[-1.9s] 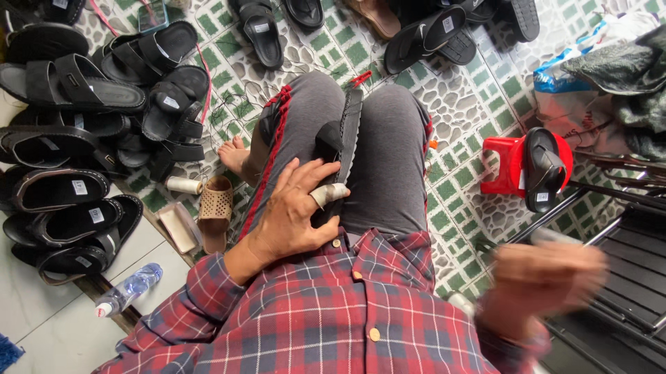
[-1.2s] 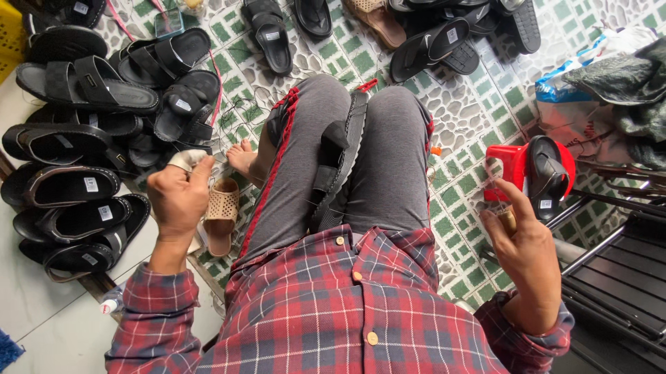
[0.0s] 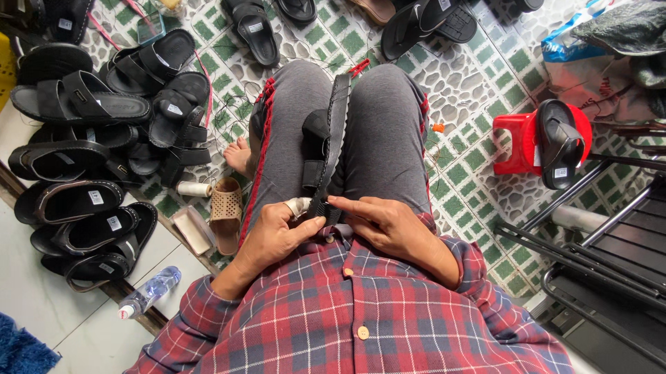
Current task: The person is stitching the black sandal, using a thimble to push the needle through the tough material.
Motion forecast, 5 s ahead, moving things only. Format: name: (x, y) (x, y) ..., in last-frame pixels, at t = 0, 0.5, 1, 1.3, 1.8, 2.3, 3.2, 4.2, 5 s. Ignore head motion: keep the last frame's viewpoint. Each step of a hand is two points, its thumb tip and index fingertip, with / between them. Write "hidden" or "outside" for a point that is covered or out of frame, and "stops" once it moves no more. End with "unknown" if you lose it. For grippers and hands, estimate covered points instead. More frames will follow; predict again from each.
wooden-handled stitching awl: hidden hidden hidden hidden (325, 204) (328, 202) (329, 201) (385, 207) (386, 212)
left hand: (323, 225)/(322, 214) (324, 225)/(321, 216) (328, 224)/(314, 218) (328, 222)/(314, 213) (288, 224)/(291, 216) (312, 227)/(309, 200) (304, 200)/(305, 204) (349, 228)/(331, 180) (356, 225)/(333, 164)
right hand: (348, 222)/(329, 200) (351, 220)/(329, 205) (341, 216)/(324, 203) (332, 209)/(317, 201) (335, 215)/(324, 204) (339, 213)/(330, 204) (340, 213)/(328, 203) (420, 222)/(395, 204) (399, 221)/(393, 214)

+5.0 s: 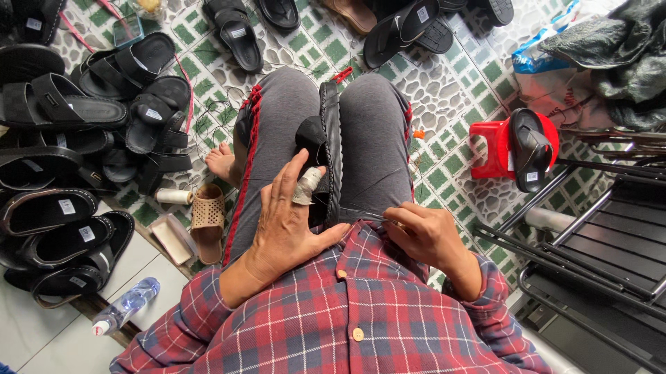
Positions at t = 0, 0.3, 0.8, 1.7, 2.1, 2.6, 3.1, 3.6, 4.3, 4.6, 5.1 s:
wooden-handled stitching awl: (375, 216) (375, 218) hidden hidden (649, 298) (355, 207) (391, 216) (433, 218) (419, 221) (421, 227) (465, 212)
left hand: (347, 229)/(324, 169) (343, 229)/(320, 171) (342, 228)/(316, 169) (326, 208)/(306, 160) (308, 206)/(281, 165) (335, 226)/(306, 172) (329, 220)/(308, 181) (348, 229)/(333, 187) (349, 227)/(341, 188) (347, 228)/(340, 187) (365, 244)/(364, 180)
right hand: (388, 224)/(382, 217) (385, 225)/(381, 222) (376, 229)/(374, 226) (387, 217)/(379, 219) outside (341, 217)/(339, 203) (364, 221)/(362, 223) (405, 222)/(405, 225) (417, 196)/(416, 214) (422, 195)/(419, 212) (477, 185)/(469, 196)

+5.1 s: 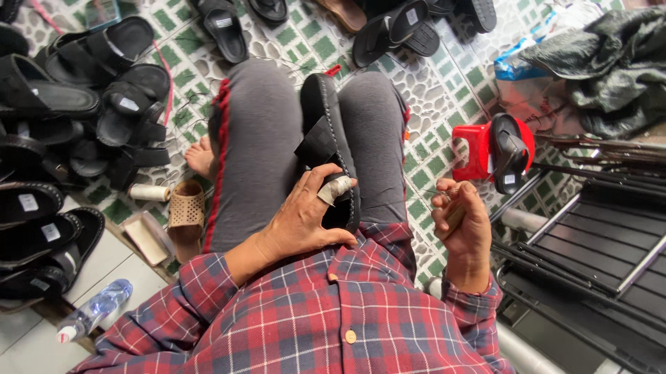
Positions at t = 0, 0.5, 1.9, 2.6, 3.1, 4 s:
black slide sandal: (328, 151) (324, 145) (320, 154) (320, 156) (318, 126) (146, 41)
wooden-handled stitching awl: (452, 212) (468, 213) (401, 204) (457, 208) (485, 211) outside
left hand: (355, 244)/(355, 180) (357, 241)/(360, 177) (355, 243)/(343, 177) (360, 243)/(352, 191) (350, 237)/(352, 198) (49, 132)/(123, 128)
right hand: (463, 186)/(456, 196) (447, 209)/(446, 214) (392, 208)/(388, 219) (410, 211)/(412, 227) (465, 209)/(453, 196) (348, 18)/outside

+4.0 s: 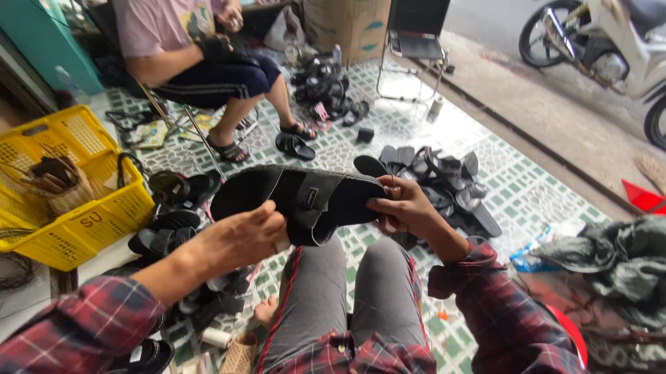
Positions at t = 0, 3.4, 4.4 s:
black slide sandal: (302, 201) (351, 290) (358, 293)
left hand: (255, 227)/(279, 230) (319, 321)/(322, 288) (348, 294)/(350, 286)
right hand: (372, 198)/(374, 187) (357, 258)/(348, 248) (359, 259)/(359, 249)

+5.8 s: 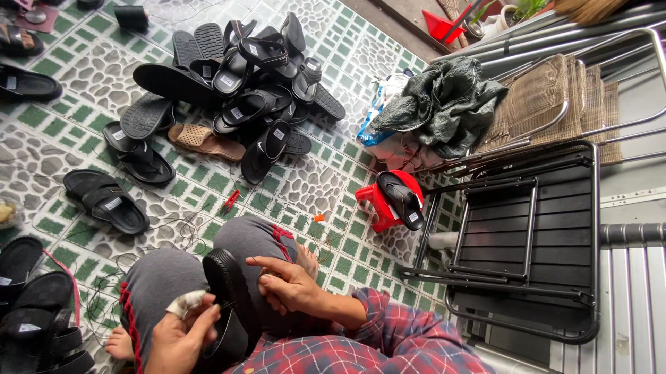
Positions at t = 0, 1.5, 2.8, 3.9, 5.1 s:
black slide sandal: (226, 309) (213, 295) (213, 297) (199, 290) (205, 297)
wooden-handled stitching awl: hidden hidden hidden (251, 278) (290, 280)
left hand: (215, 311)/(212, 301) (239, 262)/(232, 237) (249, 259)/(231, 238) (216, 284)/(218, 290) (226, 307)/(224, 302)
right hand: (263, 279)/(248, 260) (267, 290)/(246, 278) (269, 284)/(245, 279) (258, 284)/(239, 281) (273, 294)/(272, 286)

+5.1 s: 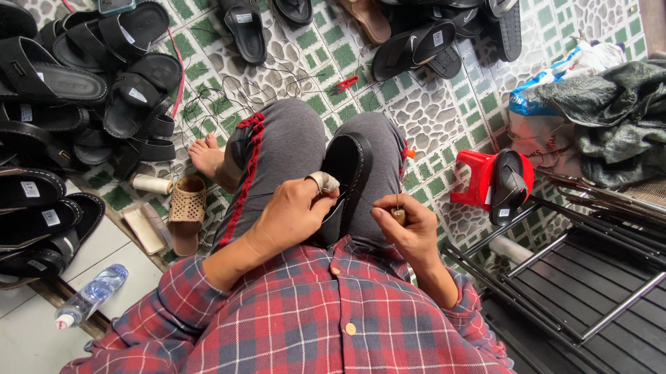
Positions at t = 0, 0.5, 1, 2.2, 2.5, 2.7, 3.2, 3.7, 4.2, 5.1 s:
black slide sandal: (339, 189) (342, 189) (338, 190) (316, 184) (316, 184) (316, 184) (316, 184) (325, 194) (327, 191) (334, 181)
wooden-handled stitching awl: (398, 213) (376, 221) hidden (380, 194) (386, 198) (404, 198) hidden hidden hidden (352, 179)
left hand: (334, 203)/(334, 196) (349, 199)/(340, 206) (340, 182)/(333, 193) (386, 93)/(382, 102) (354, 102)/(356, 117) (353, 205)/(349, 203) (176, 117)/(154, 109) (361, 168)/(353, 146) (364, 162)/(345, 139) (331, 207)/(327, 204)
right hand: (373, 214)/(376, 207) (359, 224)/(365, 211) (487, 159)/(475, 153) (356, 193)/(360, 194) (363, 202)/(366, 203) (379, 199)/(375, 194) (372, 209)/(364, 185) (382, 205)/(360, 181) (374, 197)/(357, 180) (369, 196)/(355, 181)

